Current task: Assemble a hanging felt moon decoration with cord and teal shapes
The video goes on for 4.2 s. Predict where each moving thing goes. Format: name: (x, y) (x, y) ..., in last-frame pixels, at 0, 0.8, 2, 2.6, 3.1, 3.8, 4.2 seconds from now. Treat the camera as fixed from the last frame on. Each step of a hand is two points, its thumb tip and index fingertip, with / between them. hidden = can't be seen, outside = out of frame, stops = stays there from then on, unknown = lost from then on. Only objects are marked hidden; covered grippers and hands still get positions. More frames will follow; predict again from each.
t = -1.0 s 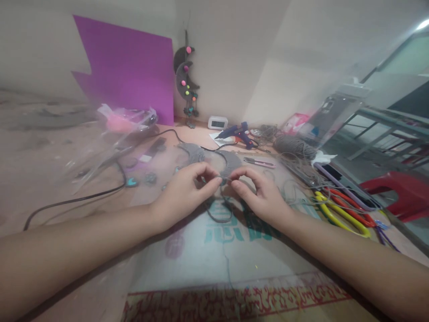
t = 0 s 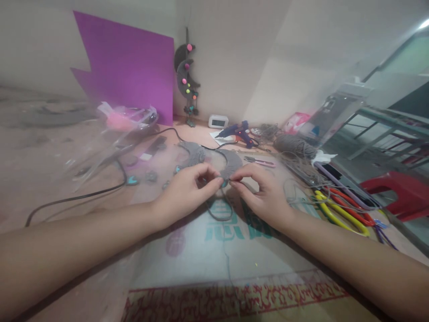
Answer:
small teal and grey felt shape: (225, 182) (226, 181) (227, 179) (226, 182) (227, 180) (221, 174) (222, 174)
right hand: (233, 181)/(233, 183) (232, 184)/(233, 186) (231, 182)/(228, 179) (231, 183)/(230, 185) (234, 180)/(228, 189) (263, 159)/(249, 160) (243, 172)/(242, 176)

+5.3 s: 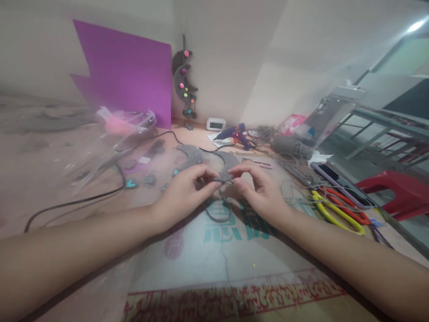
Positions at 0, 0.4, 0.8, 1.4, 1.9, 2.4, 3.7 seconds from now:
right hand: (233, 180)/(230, 176) (231, 183)/(229, 175) (236, 181)/(241, 185) (234, 182)/(226, 182) (232, 183)/(224, 182) (233, 186)/(227, 185) (227, 186)/(227, 185)

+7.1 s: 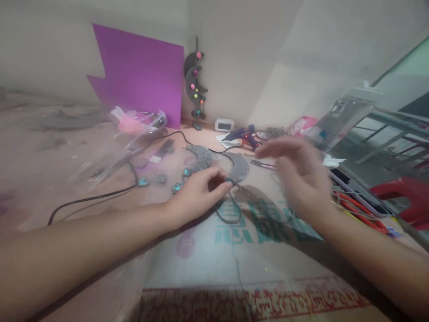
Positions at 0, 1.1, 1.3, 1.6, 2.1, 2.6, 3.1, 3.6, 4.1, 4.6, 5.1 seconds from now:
left hand: (231, 184)/(226, 189) (230, 187)/(229, 189) (230, 190)/(230, 191) (229, 186)/(226, 189) (230, 184)/(225, 189) (234, 187)/(228, 193) (233, 189)/(228, 195) (233, 189)/(228, 195) (232, 189)/(232, 193) (234, 190)/(231, 199) (235, 190)/(230, 201)
right hand: (266, 166)/(257, 158) (239, 188)/(235, 190) (241, 186)/(237, 191) (239, 188)/(240, 180) (240, 185)/(237, 181) (240, 187)/(237, 189) (241, 188)/(238, 191) (241, 188)/(237, 192) (240, 185)/(237, 184) (237, 187)/(236, 189) (233, 193)/(236, 192)

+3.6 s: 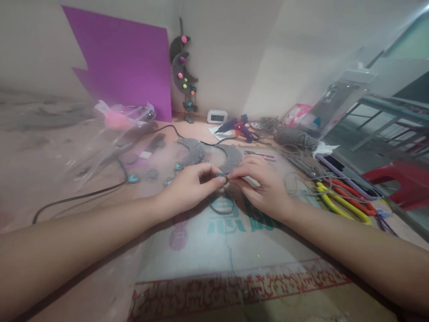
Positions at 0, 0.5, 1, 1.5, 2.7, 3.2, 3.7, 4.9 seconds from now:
right hand: (232, 178)/(228, 182) (231, 175)/(229, 174) (229, 177)/(228, 179) (225, 184)/(228, 182) unknown

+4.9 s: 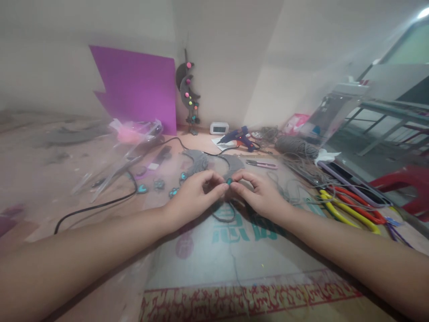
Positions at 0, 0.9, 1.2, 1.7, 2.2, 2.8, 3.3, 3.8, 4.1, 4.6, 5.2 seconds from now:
small teal and grey felt shape: (229, 182) (233, 172) (240, 163) (227, 181) (227, 184) (227, 180) (234, 171) (229, 177) (227, 175) (224, 174) (227, 181)
left hand: (227, 185)/(224, 190) (216, 168)/(216, 167) (206, 158)/(210, 164) (222, 181)/(218, 188) (224, 179)/(220, 189) (224, 185)/(220, 189) (221, 179)/(221, 187) (225, 180)/(224, 182) (223, 179)/(219, 186) (219, 177)/(216, 184) (223, 181)/(220, 189)
right hand: (231, 184)/(232, 189) (235, 175)/(236, 180) (240, 166)/(241, 176) (230, 181)/(231, 190) (229, 185)/(231, 190) (231, 183)/(234, 188) (237, 173)/(238, 179) (233, 179)/(234, 184) (227, 186)/(227, 188) (227, 190)/(228, 195) (230, 180)/(231, 185)

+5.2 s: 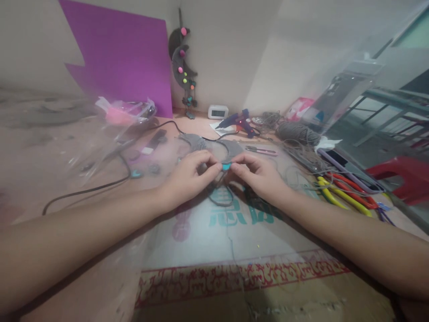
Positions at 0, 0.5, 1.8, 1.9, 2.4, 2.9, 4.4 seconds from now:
small teal and grey felt shape: (226, 166) (229, 156) (232, 155) (232, 155) (233, 152) (233, 153) (234, 160)
left hand: (221, 166)/(218, 174) (226, 177)/(225, 182) (225, 167)/(223, 174) (220, 158)/(220, 167) (229, 181)/(224, 185) (226, 175)/(222, 183) (194, 167)/(199, 168)
right hand: (229, 165)/(230, 170) (235, 156)/(234, 160) (235, 155)/(236, 160) (236, 154)/(237, 160) (237, 151)/(239, 160) (236, 151)/(237, 161) (234, 156)/(240, 164)

